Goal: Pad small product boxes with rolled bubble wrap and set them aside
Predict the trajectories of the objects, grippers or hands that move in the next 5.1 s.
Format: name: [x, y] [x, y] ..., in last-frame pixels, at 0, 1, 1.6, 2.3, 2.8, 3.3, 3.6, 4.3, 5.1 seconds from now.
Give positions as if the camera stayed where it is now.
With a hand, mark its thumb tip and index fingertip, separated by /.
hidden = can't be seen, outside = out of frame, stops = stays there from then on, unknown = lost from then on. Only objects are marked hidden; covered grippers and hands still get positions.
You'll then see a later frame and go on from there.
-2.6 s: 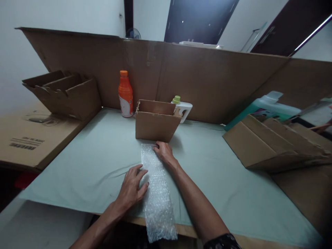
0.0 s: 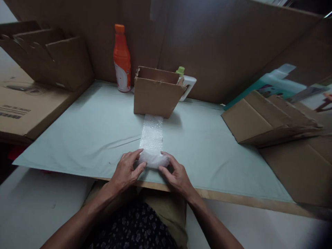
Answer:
bubble wrap strip: [153, 144] [152, 141] [151, 140] [154, 142] [154, 138] [157, 151] [156, 156] [158, 155] [164, 145]
left hand: [142, 161]/[144, 152] [140, 164]/[147, 154] [139, 168]/[147, 152] [143, 158]/[146, 149] [144, 153]/[147, 145] [145, 157]/[149, 149] [146, 166]/[150, 156] [149, 158]/[147, 149] [149, 135]/[151, 121]
right hand: [160, 168]/[159, 153] [156, 164]/[151, 162] [156, 163]/[152, 163] [159, 162]/[155, 152] [156, 161]/[151, 155] [159, 165]/[156, 158] [158, 166]/[154, 158] [161, 159]/[158, 153] [165, 140]/[164, 143]

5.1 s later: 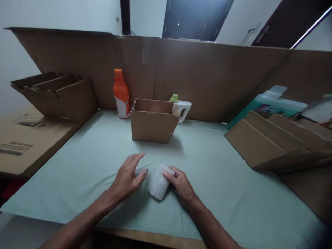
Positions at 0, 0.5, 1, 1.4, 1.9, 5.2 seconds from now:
bubble wrap strip: [160, 182] [168, 185] [224, 155] [132, 137] [134, 155] [134, 155]
small cardboard box with rice cracker pack: [154, 122] [157, 124] [152, 155] [150, 156] [147, 151] [151, 176]
left hand: [145, 168]/[146, 152] [144, 125]/[146, 128] [123, 164]/[130, 162] [120, 164]/[130, 163] [111, 162]/[109, 144] [119, 191]/[121, 183]
right hand: [162, 173]/[162, 175] [174, 176]/[174, 176] [213, 146]/[217, 137] [139, 136]/[134, 135] unknown

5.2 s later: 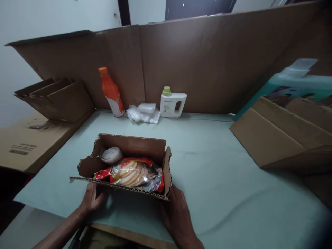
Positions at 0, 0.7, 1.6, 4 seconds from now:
small cardboard box with rice cracker pack: [130, 173] [134, 170] [135, 168] [107, 167]
left hand: [106, 186]/[109, 179] [108, 182]/[110, 172] [109, 182]/[111, 162] [89, 190]/[93, 168]
right hand: [162, 197]/[161, 179] [161, 194]/[162, 182] [158, 192]/[162, 180] [146, 183]/[148, 170]

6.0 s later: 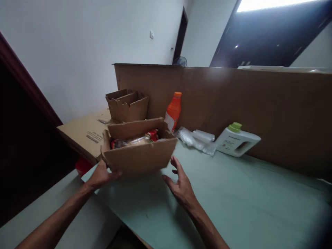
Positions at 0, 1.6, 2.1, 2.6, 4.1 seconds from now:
small cardboard box with rice cracker pack: [139, 149] [96, 115] [97, 116] [138, 121] [138, 121]
left hand: [122, 168]/[117, 156] [94, 134]/[80, 128] [92, 127]/[80, 117] [96, 134]/[79, 126] [191, 225]/[200, 207]
right hand: [166, 174]/[171, 156] [159, 180]/[156, 175] [159, 180]/[156, 176] [159, 181]/[155, 176] outside

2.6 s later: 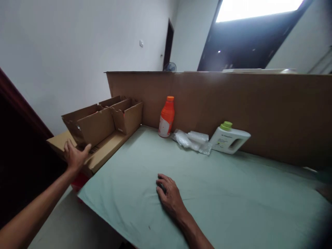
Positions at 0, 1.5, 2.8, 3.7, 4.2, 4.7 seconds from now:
small cardboard box with red snack bag: hidden outside [229, 203] [220, 179] [224, 179] [213, 174]
bubble wrap strip: [198, 138] [198, 138] [198, 138] [198, 138] [220, 137] [217, 161]
left hand: [91, 144]/[71, 137] [196, 230]/[202, 209] [186, 213]/[185, 204] [182, 184]/[183, 171] stops
right hand: [159, 187]/[155, 182] outside [262, 248]/[258, 240] [230, 153]/[225, 150] [238, 146]/[236, 140] unknown

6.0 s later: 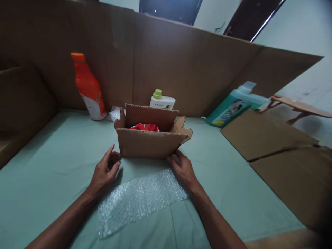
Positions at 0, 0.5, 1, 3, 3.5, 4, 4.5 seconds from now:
bubble wrap strip: [141, 199] [148, 198] [152, 194] [143, 247] [142, 217] [141, 207] [134, 223]
left hand: [119, 160]/[115, 145] [130, 214]/[142, 202] [113, 191]/[113, 185] outside [129, 235]/[128, 244] [128, 216]/[128, 195] [122, 248]/[130, 231]
right hand: [171, 156]/[169, 150] [162, 193]/[157, 180] [188, 179]/[187, 177] [152, 165]/[145, 155] [154, 242]/[155, 211] outside/[134, 244] outside/[147, 238]

